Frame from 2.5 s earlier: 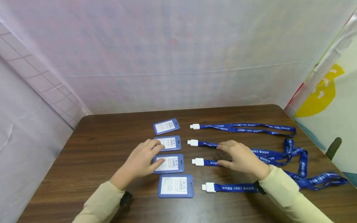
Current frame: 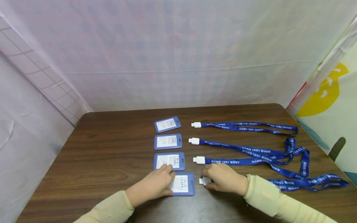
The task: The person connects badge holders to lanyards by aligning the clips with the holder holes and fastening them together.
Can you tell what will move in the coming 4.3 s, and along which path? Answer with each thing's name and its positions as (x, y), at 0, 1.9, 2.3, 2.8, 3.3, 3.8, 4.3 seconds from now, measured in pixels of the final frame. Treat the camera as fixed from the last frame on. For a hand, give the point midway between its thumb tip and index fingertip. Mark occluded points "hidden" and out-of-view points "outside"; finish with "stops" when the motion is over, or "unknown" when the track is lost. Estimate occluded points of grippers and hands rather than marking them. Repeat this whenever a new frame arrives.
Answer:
right hand: (204, 183) (199, 181) stops

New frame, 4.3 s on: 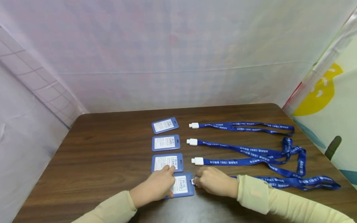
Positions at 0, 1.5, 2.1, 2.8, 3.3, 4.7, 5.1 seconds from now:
blue badge holder: (179, 185) (183, 198) (186, 189) stops
blue lanyard with white clip: (277, 183) (282, 183) (233, 200) (233, 200) (232, 200) (259, 203) (257, 207)
left hand: (170, 192) (177, 192) stops
right hand: (196, 183) (186, 190) (203, 167) (226, 174) (234, 195) (223, 189) (221, 188)

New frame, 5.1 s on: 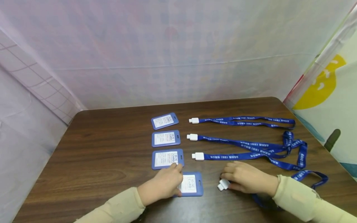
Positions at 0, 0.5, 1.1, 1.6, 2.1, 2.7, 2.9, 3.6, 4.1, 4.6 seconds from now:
blue lanyard with white clip: (259, 201) (258, 211) (255, 215) (253, 215) (252, 214) (251, 214) stops
right hand: (222, 183) (224, 182) (220, 181) (216, 181) (213, 181) (211, 182) (210, 183) (207, 182) stops

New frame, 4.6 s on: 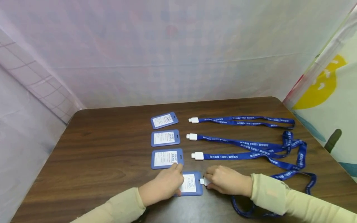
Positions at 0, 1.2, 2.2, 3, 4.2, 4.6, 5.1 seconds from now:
left hand: (177, 191) (176, 190) (175, 166) (168, 158) (164, 158) (165, 159) (163, 162)
right hand: (205, 183) (203, 183) (202, 162) (196, 159) stops

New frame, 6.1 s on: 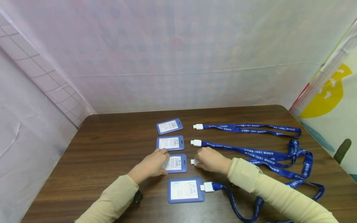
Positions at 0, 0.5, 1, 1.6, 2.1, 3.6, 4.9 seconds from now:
blue lanyard with white clip: (263, 161) (262, 161) (261, 161) (261, 161) (259, 161) (258, 162) (271, 168)
left hand: (166, 167) (167, 166) (167, 166) (166, 166) (167, 166) (166, 166) (166, 151)
right hand: (197, 165) (195, 164) (191, 164) (191, 165) (188, 164) (186, 164) (196, 152)

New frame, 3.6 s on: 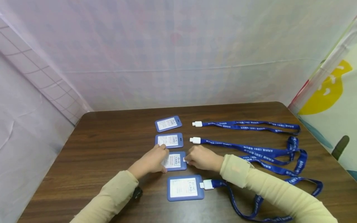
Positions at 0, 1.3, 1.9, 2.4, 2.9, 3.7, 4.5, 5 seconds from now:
blue lanyard with white clip: (258, 160) (271, 167) stops
left hand: (165, 164) (165, 149) (161, 148) (161, 147) (161, 143) (162, 139) (162, 142) (162, 143)
right hand: (186, 162) (196, 150) (197, 141) (193, 141) stops

